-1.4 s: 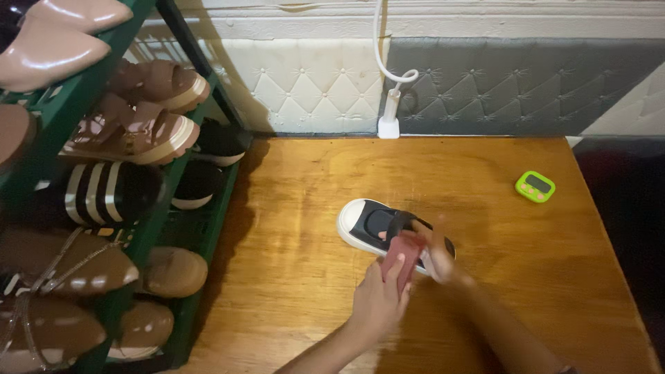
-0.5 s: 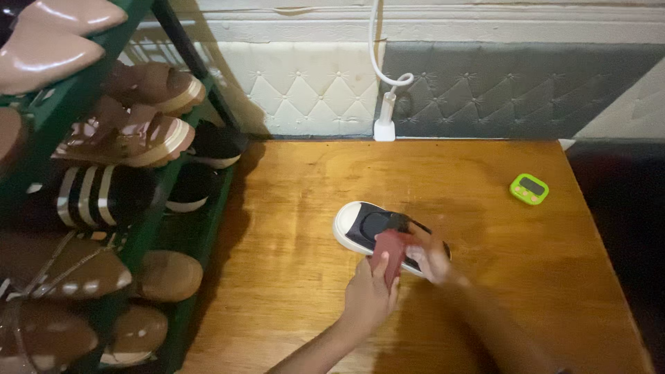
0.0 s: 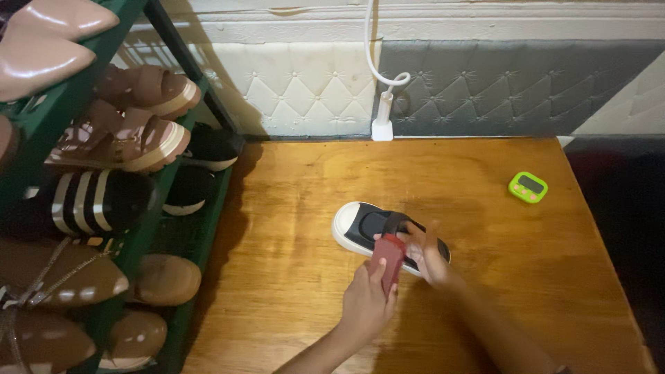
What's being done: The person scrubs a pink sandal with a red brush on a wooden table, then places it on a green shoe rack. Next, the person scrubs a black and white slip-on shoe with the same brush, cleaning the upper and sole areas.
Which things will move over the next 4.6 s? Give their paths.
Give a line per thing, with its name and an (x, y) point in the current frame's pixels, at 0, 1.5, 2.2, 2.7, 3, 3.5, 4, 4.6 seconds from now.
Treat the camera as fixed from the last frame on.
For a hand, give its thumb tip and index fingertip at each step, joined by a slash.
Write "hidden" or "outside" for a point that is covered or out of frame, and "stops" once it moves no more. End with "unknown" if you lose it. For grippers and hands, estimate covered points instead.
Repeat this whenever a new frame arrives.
red scrub brush: (387, 263) (389, 239) (392, 230) (386, 236) (391, 235) (389, 248) (391, 256) (410, 236)
black and white slip-on shoe: (389, 231) (390, 237) (390, 239) (399, 249) (397, 253) (391, 258) (394, 272) (389, 266)
left hand: (396, 284)/(381, 254) (396, 263)/(382, 233) (398, 248)/(392, 217) (390, 250)/(387, 221) (398, 250)/(397, 220) (392, 270)/(396, 235) (389, 279)/(396, 245) (414, 256)/(418, 224)
right hand: (435, 223)/(395, 227) (429, 229)/(389, 225) (410, 243)/(393, 226) (419, 262)/(392, 233) (410, 274)/(389, 243) (393, 271)/(383, 261) (375, 297)/(372, 288) (373, 293)/(369, 281)

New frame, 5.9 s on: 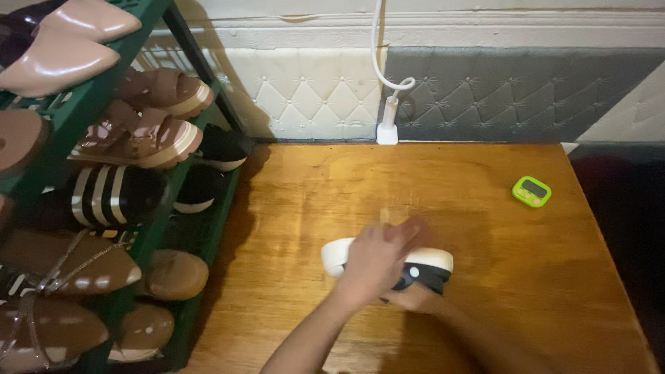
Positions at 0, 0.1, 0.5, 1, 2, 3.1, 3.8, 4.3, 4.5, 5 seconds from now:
red scrub brush: (405, 237) (388, 241) (413, 230) (413, 230) (413, 227) (418, 237) (396, 239) (386, 250) stops
black and white slip-on shoe: (397, 268) (394, 270) (396, 270) (394, 269) (394, 269) (382, 233) (377, 232) (379, 231) stops
left hand: (401, 251)/(412, 225) (392, 259)/(398, 232) (405, 250)/(417, 221) (407, 249)/(417, 221) (406, 246)/(419, 219) (410, 259)/(415, 231) (396, 264)/(399, 240) (393, 265)/(379, 240) (394, 267)/(379, 242) (394, 268)/(380, 245)
right hand: (381, 294)/(377, 280) (379, 295)/(379, 279) (379, 298)/(378, 272) (544, 204)/(575, 185) (537, 193)/(542, 186) (425, 236)/(407, 232) (452, 235)/(396, 223) (398, 249)/(381, 236) (503, 212)/(480, 206) (526, 202)/(540, 196)

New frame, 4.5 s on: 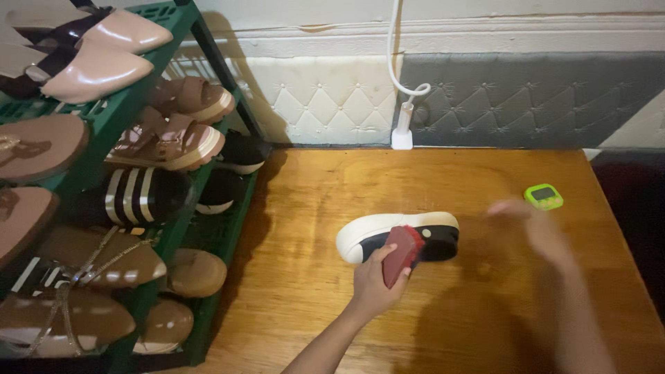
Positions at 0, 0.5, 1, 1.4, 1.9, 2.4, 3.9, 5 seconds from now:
red scrub brush: (400, 255) (402, 257) (402, 257) (401, 259) (381, 241) (383, 249) (334, 243) (343, 241)
black and white slip-on shoe: (396, 235) (396, 235) (396, 235) (396, 235) (385, 219) (387, 226) (389, 243) (384, 252)
left hand: (407, 270)/(392, 245) (406, 272)/(393, 248) (407, 273)/(393, 250) (405, 274)/(393, 250) (386, 256)/(374, 232) (389, 271)/(383, 242) (352, 253)/(335, 234) (355, 258)/(344, 231)
right hand: (519, 218)/(496, 212) (545, 209)/(560, 203) (551, 214)/(558, 211) (503, 225)/(505, 230) (419, 238)/(391, 232) (429, 235)/(391, 222) (411, 262)/(371, 246) (381, 318)/(370, 267)

